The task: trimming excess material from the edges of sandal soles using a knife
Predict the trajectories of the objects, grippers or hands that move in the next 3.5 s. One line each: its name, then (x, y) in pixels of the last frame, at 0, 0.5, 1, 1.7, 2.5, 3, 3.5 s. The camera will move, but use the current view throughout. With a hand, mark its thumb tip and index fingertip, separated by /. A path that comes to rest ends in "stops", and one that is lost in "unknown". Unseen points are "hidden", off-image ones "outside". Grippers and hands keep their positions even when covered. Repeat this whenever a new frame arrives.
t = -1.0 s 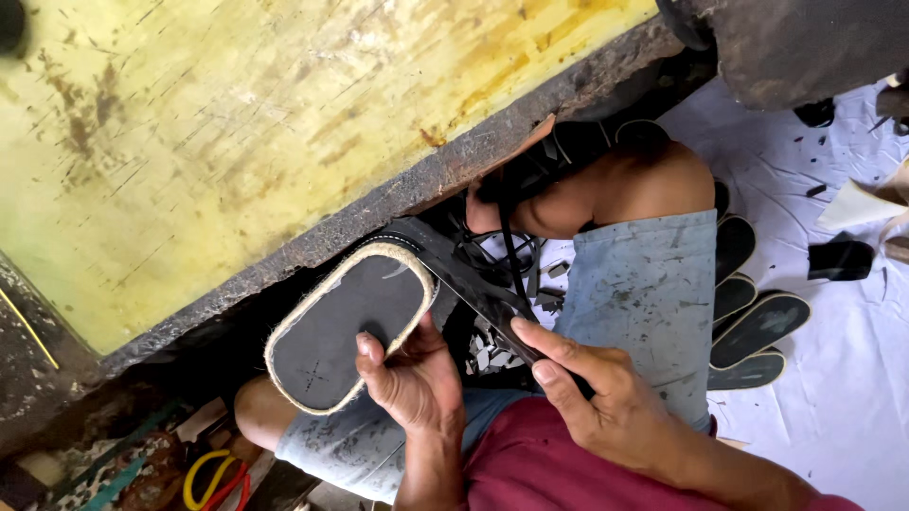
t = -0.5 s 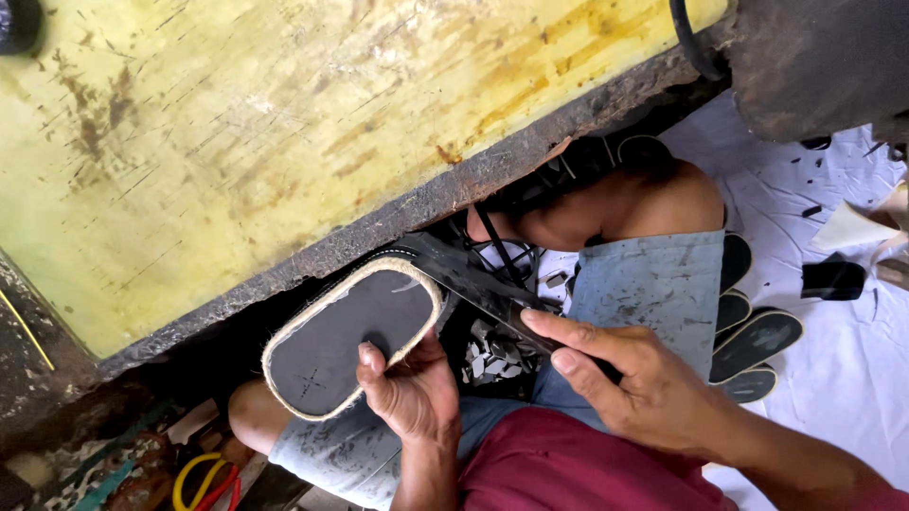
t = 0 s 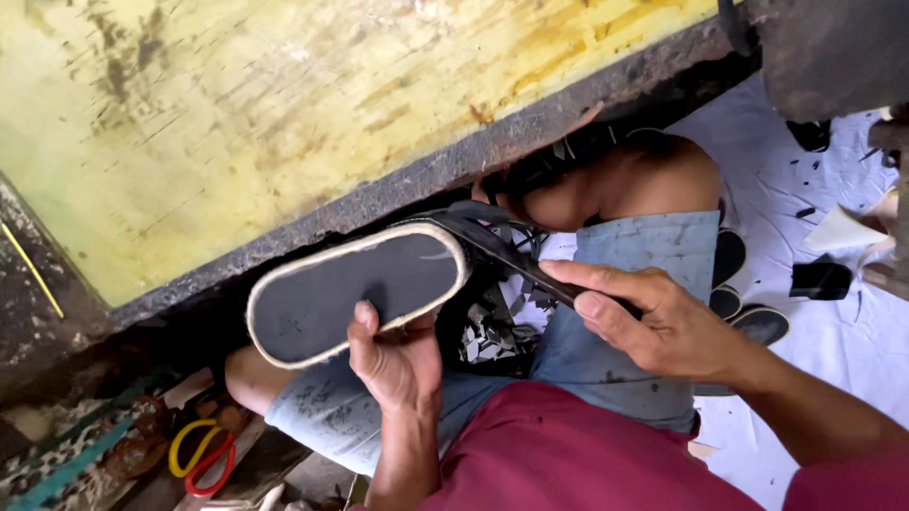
black sandal sole with jute trim: (355, 295) (503, 279) (538, 276) (543, 276) (545, 282) (508, 284) (508, 291)
dark-bladed knife: (533, 273) (637, 397) (644, 386) (654, 386) (663, 392) (684, 388) (646, 409)
left hand: (375, 308)/(366, 293) (525, 306)/(518, 259) (582, 298)/(553, 255) (580, 298)/(557, 249) (579, 305)/(568, 260) (549, 317)/(527, 283) (546, 324)/(522, 284)
right hand: (586, 312)/(545, 270) (660, 453)/(662, 409) (657, 450)/(657, 401) (670, 454)/(670, 402) (683, 464)/(681, 410) (718, 464)/(688, 402) (684, 474)/(660, 417)

